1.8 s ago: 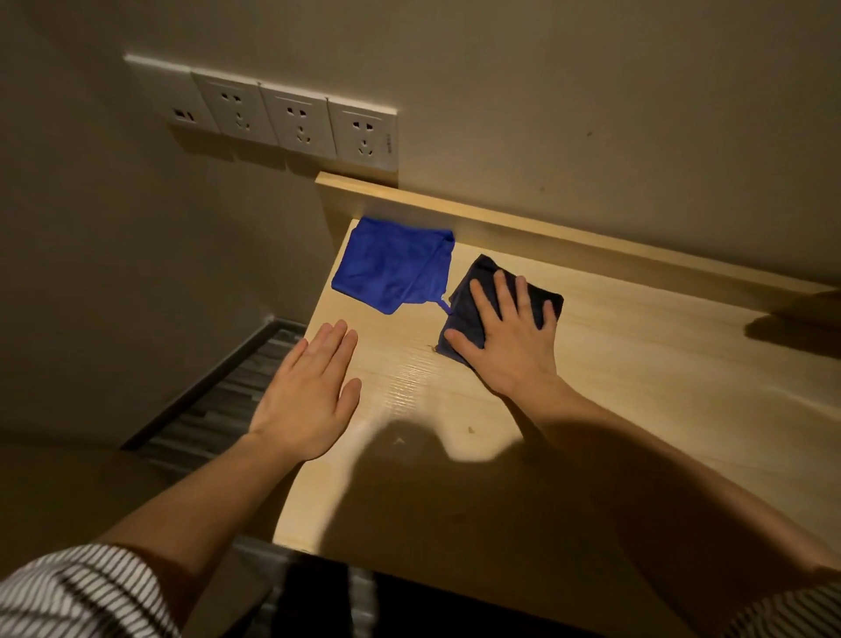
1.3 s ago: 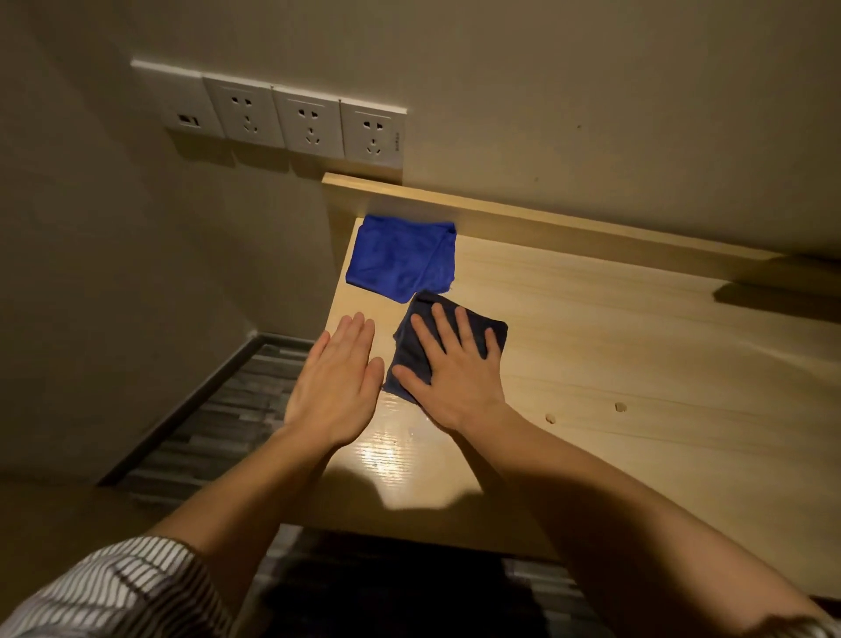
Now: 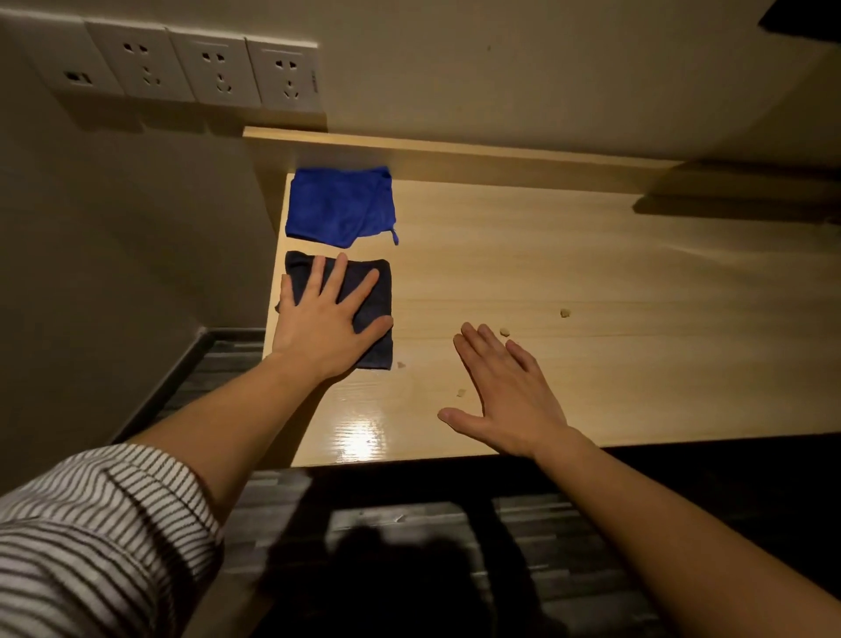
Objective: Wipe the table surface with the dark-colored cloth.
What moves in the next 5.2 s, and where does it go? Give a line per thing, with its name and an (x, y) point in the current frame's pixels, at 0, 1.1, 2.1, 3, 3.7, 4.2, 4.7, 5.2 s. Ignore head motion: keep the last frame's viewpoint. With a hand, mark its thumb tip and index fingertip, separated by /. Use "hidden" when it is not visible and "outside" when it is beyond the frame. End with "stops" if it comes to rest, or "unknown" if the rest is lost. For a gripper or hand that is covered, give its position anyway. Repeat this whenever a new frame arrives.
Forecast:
dark navy cloth: (338, 310) (353, 442) (408, 292) (400, 435) (445, 262) (435, 276) (428, 270) (438, 363)
left hand: (386, 311)/(370, 267) (382, 439)/(362, 393) (446, 300)/(428, 259) (428, 445)/(412, 391) (464, 258)/(454, 240) (375, 313)/(355, 274) stops
right hand: (441, 406)/(461, 332) (444, 406)/(460, 333) (443, 404)/(463, 331) (446, 412)/(462, 340) (448, 409)/(460, 339) (459, 345)/(463, 307) (402, 281)/(398, 241) (414, 378)/(403, 329)

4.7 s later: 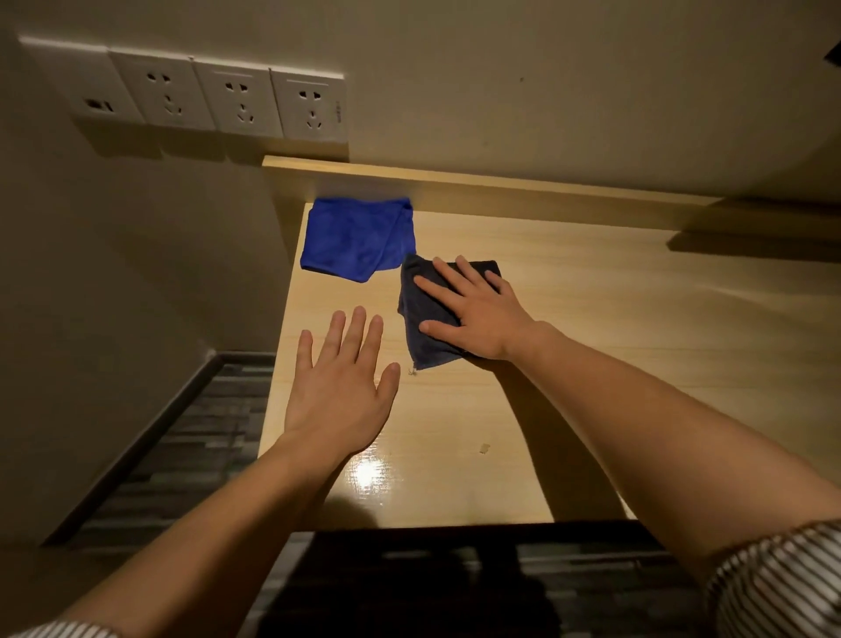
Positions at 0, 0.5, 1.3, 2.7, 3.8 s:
dark navy cloth: (449, 309) (460, 415) (495, 423) (512, 277) (554, 534)
left hand: (391, 358)/(373, 311) (391, 356)/(373, 311) (407, 353)/(387, 309) (453, 339)/(425, 298) (457, 347)/(434, 312)
right hand: (422, 321)/(418, 276) (433, 432)/(422, 374) (493, 407)/(485, 397) (498, 294)/(474, 262) (560, 533)/(527, 519)

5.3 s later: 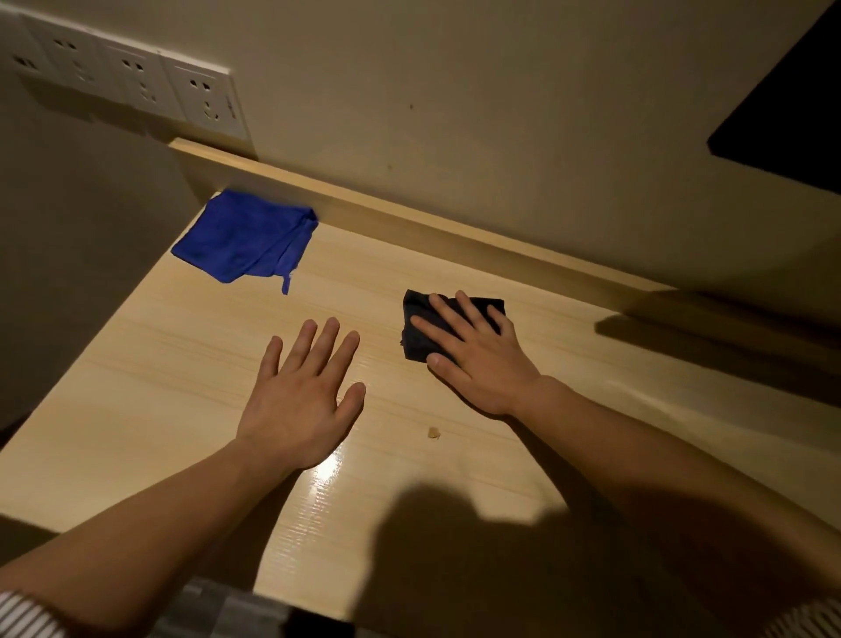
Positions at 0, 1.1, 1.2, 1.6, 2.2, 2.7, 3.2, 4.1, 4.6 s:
dark navy cloth: (452, 333) (339, 633) outside (485, 398) (525, 322) (504, 399) (473, 546) (578, 431) (581, 341)
left hand: (357, 379)/(348, 328) (351, 383)/(347, 337) (363, 386)/(361, 339) (422, 409)/(412, 351) (431, 412)/(414, 348) (433, 410)/(413, 347) (434, 413)/(416, 349) (491, 454)/(475, 386) (489, 448)/(476, 384)
right hand: (431, 349)/(419, 313) (349, 635)/(333, 596) (364, 627)/(349, 583) (501, 388)/(483, 361) (497, 333)/(489, 295) (479, 417)/(469, 370) (449, 566)/(437, 504) (590, 413)/(572, 395) (561, 350)/(547, 312)

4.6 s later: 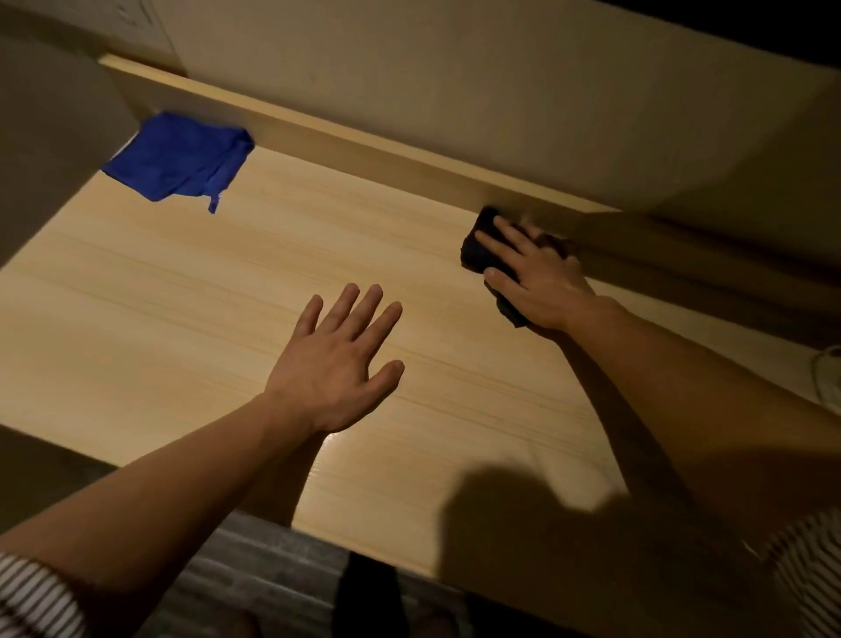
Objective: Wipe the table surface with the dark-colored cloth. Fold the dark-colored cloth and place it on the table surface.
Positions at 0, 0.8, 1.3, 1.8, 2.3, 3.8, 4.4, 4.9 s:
dark navy cloth: (510, 259) (473, 429) (447, 536) (539, 376) (568, 275) (375, 561) (173, 326) (282, 206)
left hand: (399, 357)/(394, 297) (399, 353)/(394, 294) (433, 374)/(442, 325) (466, 395)/(465, 333) (465, 389)/(464, 330) (349, 511)/(342, 474) (80, 241)/(162, 243) (224, 131)/(253, 144)
right hand: (487, 267)/(479, 231) (448, 457)/(436, 402) (436, 579)/(412, 533) (555, 383)/(528, 350) (552, 275)/(545, 244) (398, 629)/(357, 553) (189, 273)/(258, 285) (324, 162)/(319, 160)

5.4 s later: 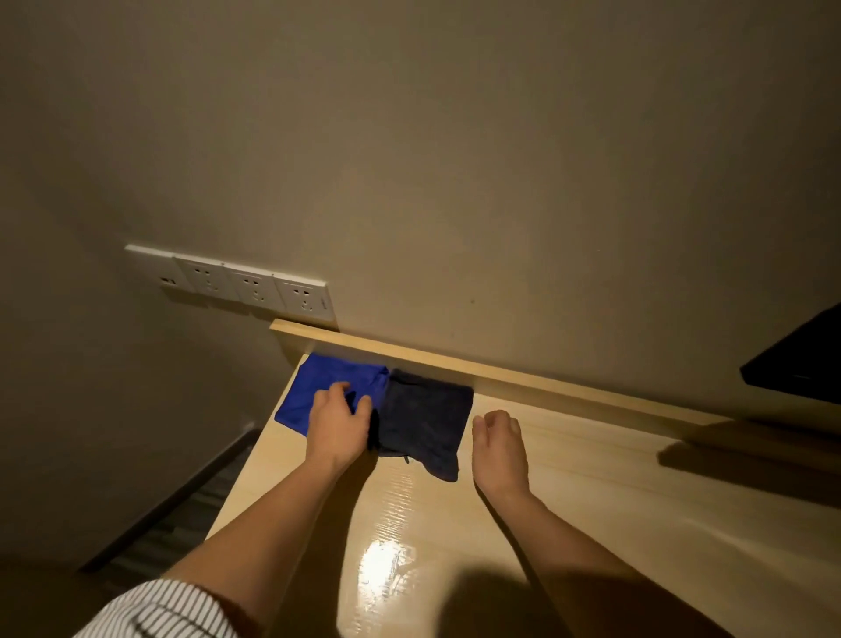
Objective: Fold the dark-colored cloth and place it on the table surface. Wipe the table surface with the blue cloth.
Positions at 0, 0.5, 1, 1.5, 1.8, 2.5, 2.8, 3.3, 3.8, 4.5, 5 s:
bright blue cloth: (331, 393) (338, 389) (332, 400) (296, 485) (259, 573) outside (392, 499) (396, 509) (370, 623) outside (437, 545)
left hand: (363, 396)/(348, 384) (357, 391)/(362, 360) (355, 416)/(364, 378) (317, 515)/(331, 461) (281, 615)/(298, 543) outside/(291, 619) (406, 498)/(417, 474) (427, 547)/(434, 489) outside/(412, 599) outside (475, 590)/(470, 516)
right hand: (480, 419)/(481, 421) (395, 521)/(441, 483) (393, 527)/(437, 492) (394, 528)/(438, 491) (391, 538)/(430, 503) outside/(470, 619) outside/(481, 622) outside/(483, 621) outside/(486, 618) outside/(482, 623) outside/(478, 626)

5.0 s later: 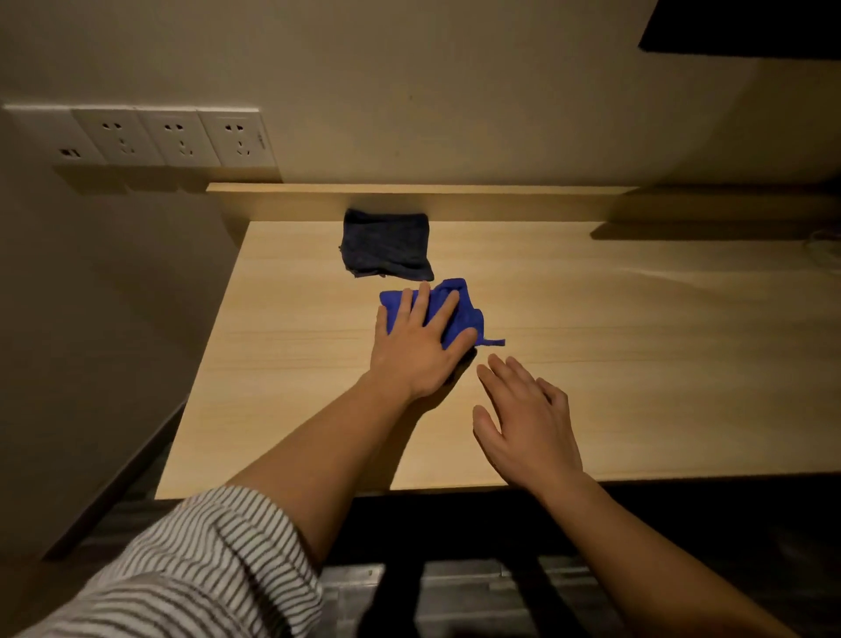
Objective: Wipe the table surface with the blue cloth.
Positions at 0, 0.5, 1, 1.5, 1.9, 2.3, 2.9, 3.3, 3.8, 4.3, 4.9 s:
bright blue cloth: (428, 324) (424, 329) (424, 343) (440, 436) (480, 455) (488, 241) (490, 271) (514, 349) (535, 452) (597, 278) (553, 249)
left hand: (471, 328)/(452, 290) (372, 335)/(361, 300) (370, 333)/(360, 297) (369, 337)/(360, 302) (443, 325)/(421, 288) (454, 331)/(425, 295) (453, 331)/(425, 293) (454, 327)/(426, 292) (457, 328)/(442, 288) (520, 330)/(492, 294) (516, 328)/(494, 290)
right hand: (479, 406)/(479, 369) (401, 337)/(399, 294) (395, 360)/(401, 305) (422, 454)/(412, 405) (483, 423)/(462, 433) (481, 224)/(472, 232) (470, 286)/(458, 254) (493, 369)/(476, 326) (522, 469)/(498, 435) (600, 259)/(587, 275) (538, 260)/(522, 235)

